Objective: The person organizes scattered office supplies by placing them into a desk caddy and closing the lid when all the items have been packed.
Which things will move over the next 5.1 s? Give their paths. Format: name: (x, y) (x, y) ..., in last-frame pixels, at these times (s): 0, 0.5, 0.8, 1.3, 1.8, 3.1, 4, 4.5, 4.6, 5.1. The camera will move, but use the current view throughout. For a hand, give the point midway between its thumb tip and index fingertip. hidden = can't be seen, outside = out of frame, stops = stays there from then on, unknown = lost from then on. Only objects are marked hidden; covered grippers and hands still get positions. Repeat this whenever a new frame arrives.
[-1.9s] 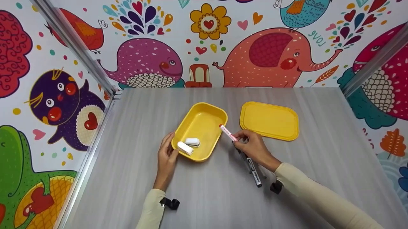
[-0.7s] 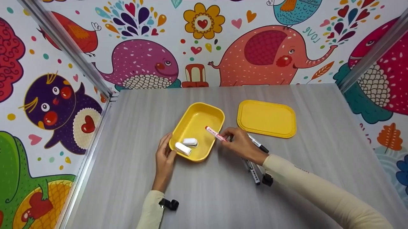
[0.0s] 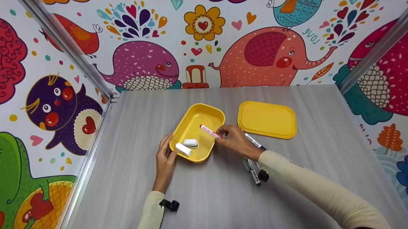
white marker with red cap: (212, 133) (209, 132) (206, 130) (203, 130) (200, 129) (198, 123) (201, 134) stops
right hand: (215, 141) (213, 139) (211, 137) (207, 136) (204, 136) (200, 130) (203, 125) (208, 126) (209, 126) (213, 128)

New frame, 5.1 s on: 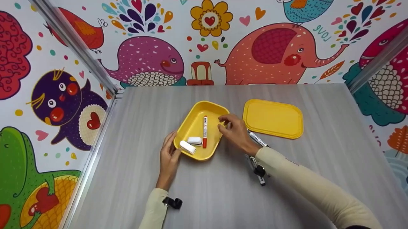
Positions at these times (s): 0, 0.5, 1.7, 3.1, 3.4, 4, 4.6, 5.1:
right hand: (218, 126) (224, 130) (246, 140) (258, 144) (258, 146) (259, 146) stops

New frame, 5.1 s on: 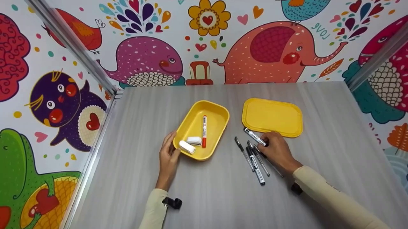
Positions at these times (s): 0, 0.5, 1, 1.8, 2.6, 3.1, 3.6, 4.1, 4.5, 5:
white marker with black cap: (256, 137) (256, 136) (256, 131) (237, 129) (225, 122) (220, 119) (209, 131) stops
right hand: (260, 147) (261, 146) (259, 141) (241, 140) (228, 134) (223, 130) (224, 128) (232, 130) (238, 134) (241, 146)

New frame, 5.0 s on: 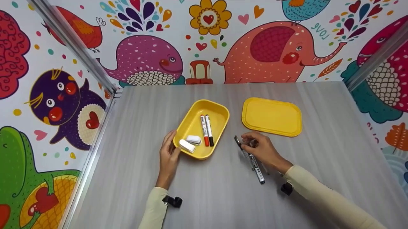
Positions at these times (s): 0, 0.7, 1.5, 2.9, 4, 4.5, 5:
white marker with black cap: (256, 165) (256, 165) (255, 165) (243, 164) (235, 137) (225, 129) (217, 127)
right hand: (241, 145) (250, 155) (252, 167) (246, 162) (239, 139) (228, 133) (221, 129)

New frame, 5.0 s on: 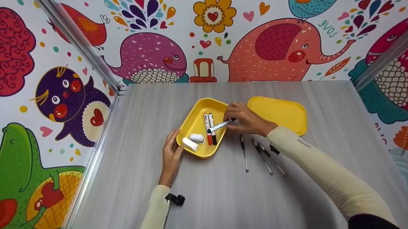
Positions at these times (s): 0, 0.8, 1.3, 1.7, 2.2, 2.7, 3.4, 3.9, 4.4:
right hand: (224, 128) (220, 126) (229, 125) (238, 128) (247, 134) (256, 138) (264, 148) (267, 154) (270, 157)

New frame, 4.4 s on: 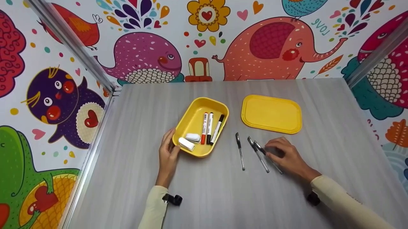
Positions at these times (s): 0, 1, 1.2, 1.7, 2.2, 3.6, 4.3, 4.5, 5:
clear ballpoint pen with black cap: (268, 157) (268, 157) (268, 157) (268, 157) (268, 156) (264, 139) (257, 135) (254, 134) (245, 131)
right hand: (266, 154) (267, 160) (267, 161) (268, 161) (267, 161) (264, 144) (256, 138) (252, 137) (244, 135)

